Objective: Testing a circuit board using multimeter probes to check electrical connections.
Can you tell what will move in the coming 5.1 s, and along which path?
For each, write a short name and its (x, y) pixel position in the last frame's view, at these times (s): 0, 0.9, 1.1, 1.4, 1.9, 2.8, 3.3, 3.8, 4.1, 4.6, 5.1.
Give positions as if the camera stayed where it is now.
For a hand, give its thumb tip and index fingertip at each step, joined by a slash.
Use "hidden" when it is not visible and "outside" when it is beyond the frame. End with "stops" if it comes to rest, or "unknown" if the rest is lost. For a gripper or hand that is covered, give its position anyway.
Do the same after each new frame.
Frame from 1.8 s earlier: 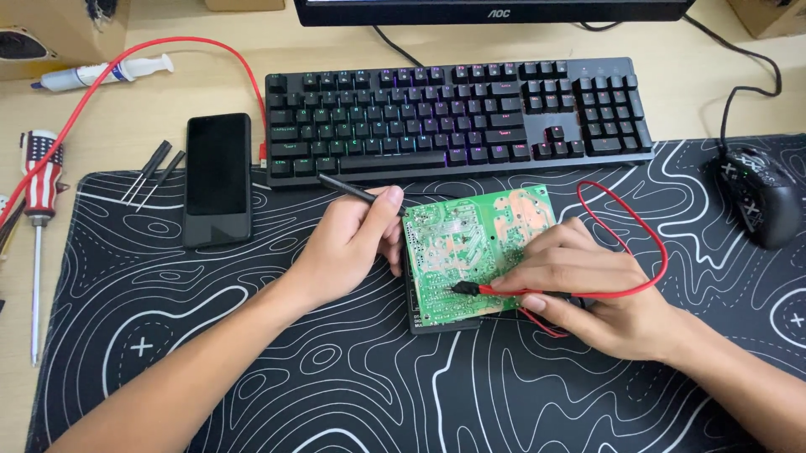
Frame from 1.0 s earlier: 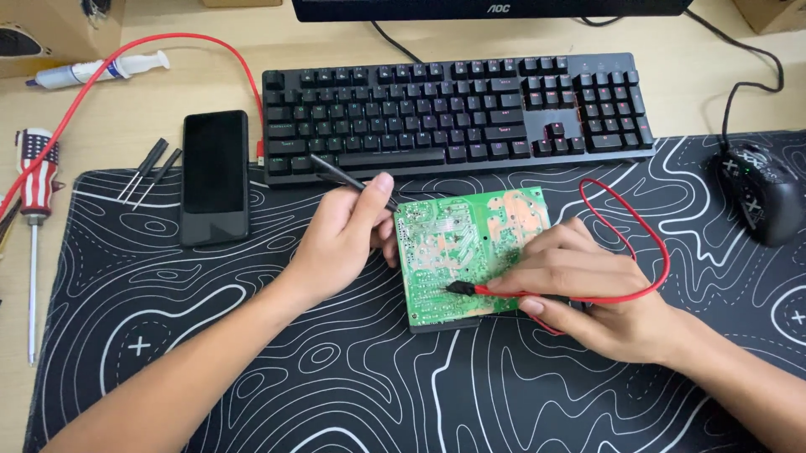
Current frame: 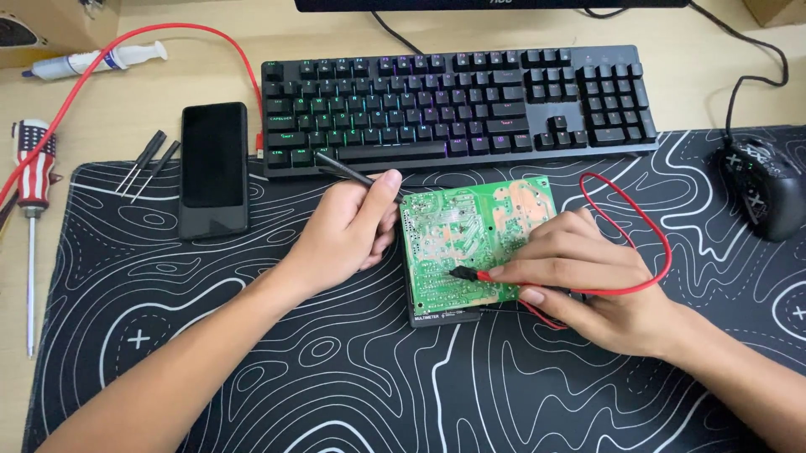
green circuit board: (480, 245) (479, 245) (480, 246) (480, 245) (479, 246) (471, 209) (467, 218) (472, 222) (474, 225) (472, 238) (476, 242)
red multimeter probe: (506, 279) (507, 280) (508, 276) (513, 273) (512, 270) (531, 221) (520, 244) (513, 266) (513, 267) (507, 277) (514, 277)
black multimeter probe: (358, 176) (356, 175) (357, 175) (356, 176) (363, 163) (354, 140) (345, 151) (346, 162) (351, 168) (351, 169) (356, 175)
left hand: (397, 179)/(380, 234) (394, 177)/(365, 226) (394, 177)/(365, 225) (394, 177)/(366, 225) (397, 161)/(373, 209) (382, 128)/(357, 182) (383, 150)/(375, 212) (382, 161)/(380, 219) (386, 168)/(399, 227) (390, 168)/(399, 229) (391, 174)/(388, 241)
right hand: (521, 296)/(496, 278) (524, 291)/(493, 275) (524, 287)/(496, 273) (531, 282)/(501, 269) (532, 281)/(501, 266) (561, 232)/(528, 205) (546, 251)/(510, 235) (528, 274)/(495, 258) (532, 276)/(498, 262) (523, 287)/(491, 270) (536, 279)/(499, 270)

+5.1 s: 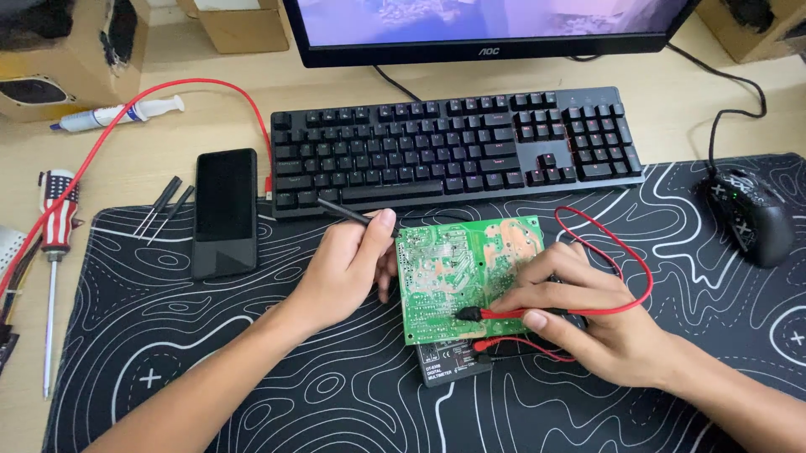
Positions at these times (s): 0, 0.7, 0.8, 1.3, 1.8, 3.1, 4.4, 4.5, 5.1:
red multimeter probe: (510, 313) (513, 306) (513, 305) (515, 303) (518, 297) (520, 303) (516, 305) (516, 305) (541, 288)
left hand: (390, 216)/(389, 279) (392, 217)/(391, 276) (391, 217)/(391, 277) (390, 217)/(379, 278) (390, 218)/(381, 277) (390, 219)/(381, 278) (391, 220)/(373, 274) (391, 219)/(373, 276) (394, 219)/(383, 270)
right hand: (530, 316)/(495, 307) (530, 311)/(499, 301) (532, 307)/(500, 298) (533, 304)/(503, 295) (538, 294)/(510, 293) (525, 315)/(505, 302) (523, 314)/(499, 301) (523, 314)/(500, 302) (544, 291)/(525, 288)

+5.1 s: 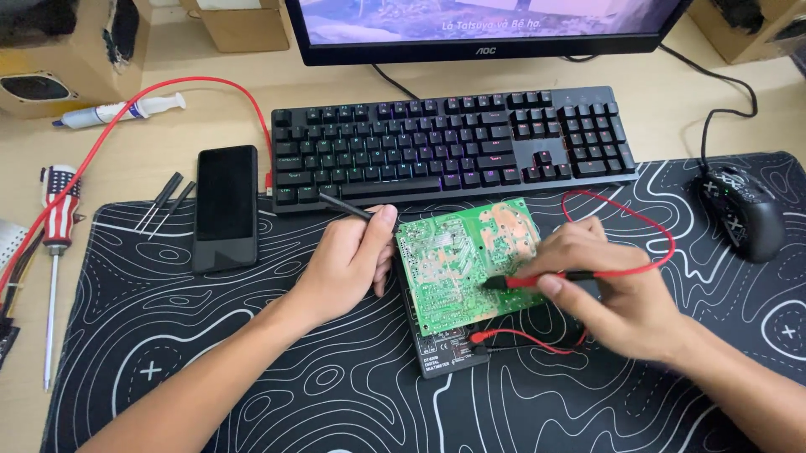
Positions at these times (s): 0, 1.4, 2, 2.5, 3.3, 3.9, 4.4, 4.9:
red multimeter probe: (536, 281) (554, 260) (566, 244) (569, 242) (569, 241) (571, 243) (568, 243) (570, 234)
right hand: (540, 283)/(521, 281) (550, 259)/(539, 258) (546, 251)/(539, 243) (551, 244)/(542, 241) (553, 240)/(545, 243) (551, 241)/(542, 244) (552, 240)/(537, 241) (554, 233)/(542, 230)

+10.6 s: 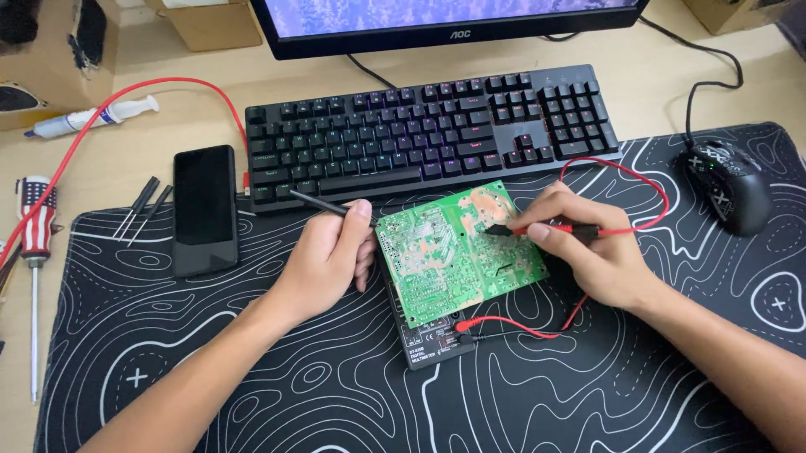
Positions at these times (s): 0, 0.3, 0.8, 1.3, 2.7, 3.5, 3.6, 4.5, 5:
left hand: (370, 207)/(358, 266) (364, 205)/(369, 260) stops
right hand: (534, 228)/(515, 227) (529, 211)/(511, 216) (528, 220)/(511, 230) (527, 221)/(508, 229) (528, 228)/(506, 234) (534, 222)/(513, 229) (534, 219)/(514, 228) (531, 226)/(509, 230) (529, 222)/(509, 210)

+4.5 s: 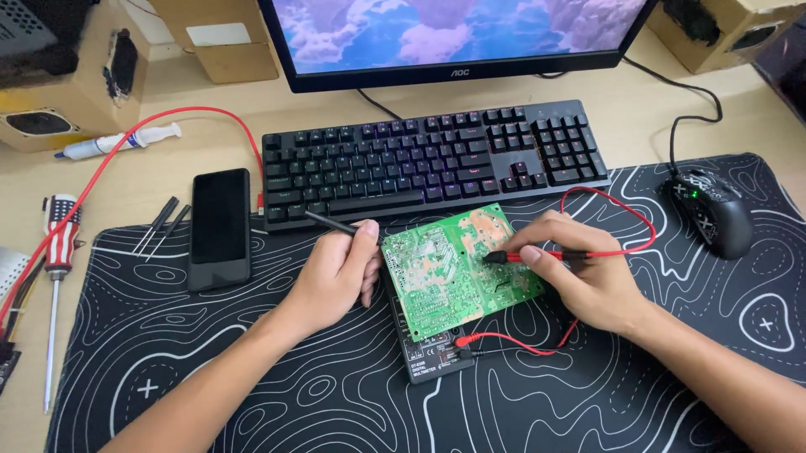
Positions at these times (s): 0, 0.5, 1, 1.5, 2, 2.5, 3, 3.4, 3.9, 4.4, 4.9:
red multimeter probe: (535, 257) (537, 254) (537, 254) (540, 250) (536, 256) (536, 256) (536, 250) (535, 252) (533, 253) (522, 259) (514, 263)
right hand: (526, 246)/(505, 250) (524, 243)/(505, 232) (526, 240)/(509, 231) (525, 239)/(506, 239) (524, 245)/(506, 255) (524, 244)/(505, 257) (524, 241)/(507, 253) (521, 241)/(505, 254) (518, 243)/(502, 255) (510, 254)/(492, 250) (503, 261)/(487, 252)

